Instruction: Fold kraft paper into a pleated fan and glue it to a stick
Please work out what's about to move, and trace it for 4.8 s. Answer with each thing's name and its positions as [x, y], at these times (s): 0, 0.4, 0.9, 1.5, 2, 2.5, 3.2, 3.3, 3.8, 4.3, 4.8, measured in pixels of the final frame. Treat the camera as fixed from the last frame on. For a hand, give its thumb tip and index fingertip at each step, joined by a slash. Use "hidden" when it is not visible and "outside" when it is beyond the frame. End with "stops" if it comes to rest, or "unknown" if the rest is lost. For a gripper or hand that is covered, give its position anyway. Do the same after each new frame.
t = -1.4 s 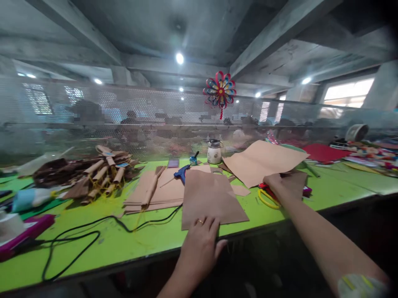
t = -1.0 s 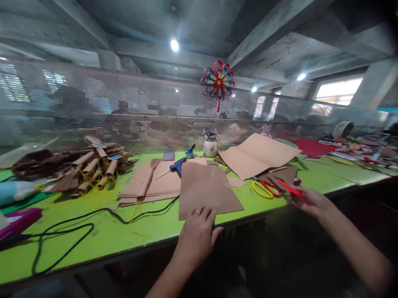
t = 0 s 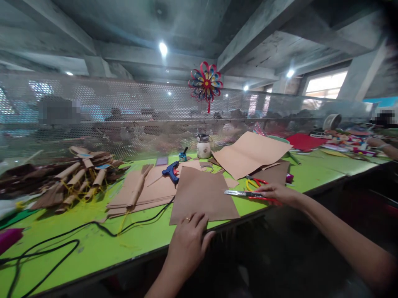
red utility knife: [252, 195] [264, 209] [263, 225] [260, 222] [265, 223] [264, 226] [254, 227] [254, 226] [245, 224] [237, 223] [238, 226]
left hand: [209, 232]/[210, 219] [209, 233]/[210, 220] [220, 213]/[212, 215] [224, 206]/[227, 206] stops
right hand: [259, 196]/[254, 195] [267, 207]/[259, 207] [267, 225]/[256, 221] [267, 228]/[254, 216] [274, 232]/[260, 218] [273, 235]/[259, 221] [264, 236]/[250, 222] [264, 236]/[251, 222] [253, 234]/[240, 220] [243, 231]/[232, 218] [249, 235]/[235, 222]

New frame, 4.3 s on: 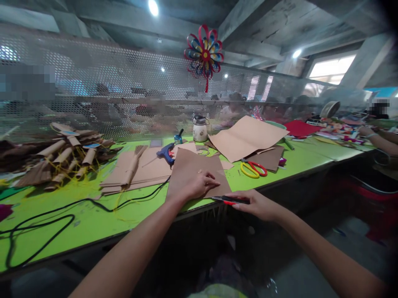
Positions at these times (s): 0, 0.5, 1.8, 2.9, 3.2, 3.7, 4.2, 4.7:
red utility knife: [230, 199] [231, 202] [240, 200] [234, 209] [225, 206] [222, 210] [214, 211] [209, 211]
large kraft paper sheet: [198, 172] [197, 172] [203, 178] stops
left hand: [218, 185]/[220, 185] [216, 184]/[219, 183] [198, 190]/[202, 187] stops
right hand: [235, 207]/[224, 196] [240, 210]/[228, 199] [245, 206]/[233, 197] [243, 214]/[231, 204] [229, 211]/[218, 202] [231, 216]/[220, 205] [223, 218]/[211, 208] [216, 218]/[205, 207]

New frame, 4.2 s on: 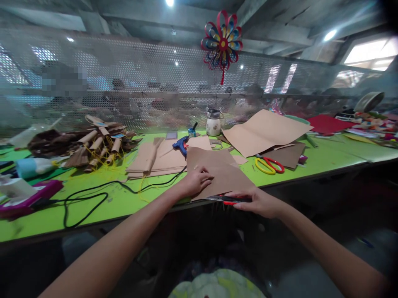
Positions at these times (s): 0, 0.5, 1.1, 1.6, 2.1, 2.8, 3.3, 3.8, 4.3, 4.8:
red utility knife: [229, 199] [224, 199] [223, 201] [224, 202] [218, 214] [246, 141] [228, 144] stops
large kraft paper sheet: [217, 171] [218, 171] [217, 171] [217, 171] [217, 173] [214, 170] [209, 167] [211, 161] stops
kraft paper strip: hidden hidden hidden hidden hidden hidden [217, 185] [221, 181] [229, 152] [213, 190]
left hand: [211, 182]/[214, 178] [211, 182]/[214, 178] [211, 182]/[214, 178] [207, 179]/[209, 179] [207, 179]/[210, 180] [209, 187]/[206, 175] [209, 187]/[206, 180] [202, 177]/[200, 179] [188, 156]/[188, 159] [208, 183]/[211, 176]
right hand: [236, 208]/[224, 197] [230, 207]/[219, 196] [231, 210]/[220, 199] [230, 209]/[221, 199] [232, 221]/[220, 210] [244, 140]/[247, 135] [230, 182]/[226, 171] [238, 167]/[242, 167] [250, 156]/[247, 152] [223, 220]/[213, 216]

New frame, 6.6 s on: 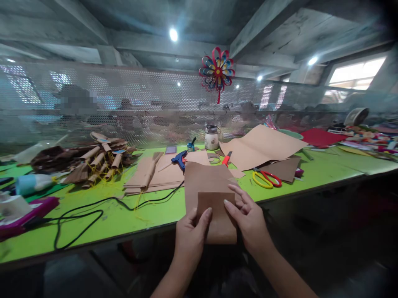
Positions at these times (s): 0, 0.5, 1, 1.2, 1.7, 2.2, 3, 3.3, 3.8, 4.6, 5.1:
kraft paper strip: [217, 218] [214, 209] [208, 195] [209, 191] [207, 192] [209, 192] [211, 203] [211, 203] [212, 203] [211, 194] [211, 194]
left hand: [212, 211]/[212, 205] [203, 198]/[201, 198] [210, 182]/[203, 187] [211, 181]/[202, 185] [207, 181]/[207, 184] [207, 181]/[208, 183] [209, 212]/[209, 209] [209, 210]/[209, 209] [209, 220]/[206, 207] [209, 203]/[202, 206] [211, 198]/[211, 186]
right hand: [228, 202]/[229, 186] [218, 195]/[217, 201] [210, 183]/[214, 190] [213, 180]/[215, 182] [209, 204]/[206, 196] [210, 216]/[208, 199] [209, 223]/[210, 202] [216, 226]/[210, 200] [225, 221]/[220, 199] [233, 198]/[227, 186] [223, 156]/[227, 158]

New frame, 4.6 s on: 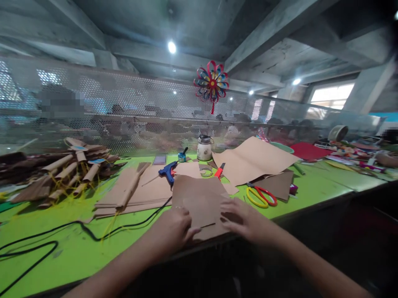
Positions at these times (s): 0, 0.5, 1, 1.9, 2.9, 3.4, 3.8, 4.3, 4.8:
red utility knife: [220, 171] [218, 172] [238, 174] [254, 242] [252, 244] [252, 245] [251, 228] [250, 251] [254, 269]
kraft paper strip: [201, 218] [201, 217] [201, 218] [202, 226] [202, 227] [203, 225] [200, 229] [200, 234] [201, 236]
left hand: [199, 230]/[190, 233] [202, 222]/[202, 206] [201, 225]/[203, 206] [203, 216]/[206, 198] [203, 218]/[204, 199] [201, 212]/[204, 202] [202, 216]/[202, 215] [206, 223]/[208, 217] [207, 222]/[202, 217]
right hand: [226, 224]/[220, 208] [216, 170]/[221, 172] [230, 169]/[232, 170] [253, 240]/[243, 235] [247, 240]/[242, 242] [247, 241]/[243, 243] [248, 226]/[245, 226] [246, 248]/[240, 251] [244, 264]/[239, 266]

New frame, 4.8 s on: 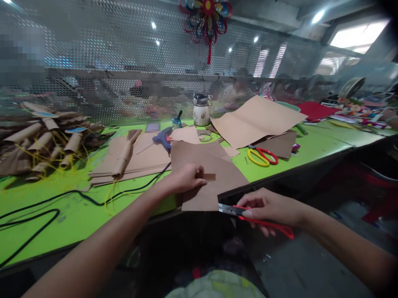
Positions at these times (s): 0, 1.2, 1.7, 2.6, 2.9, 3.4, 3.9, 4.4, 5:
red utility knife: [254, 217] [255, 197] [256, 201] [252, 202] [250, 206] [240, 205] [238, 206] [235, 206] [233, 218]
kraft paper strip: [201, 195] [205, 185] stops
left hand: [206, 182]/[201, 178] [207, 180]/[213, 179] stops
right hand: [245, 214]/[239, 215] [246, 190]/[253, 199] [247, 194]/[253, 203] [240, 194]/[248, 203] [241, 197]/[247, 207] [228, 197]/[236, 208] [224, 196]/[232, 207] [222, 198]/[231, 208] [225, 210]/[234, 220]

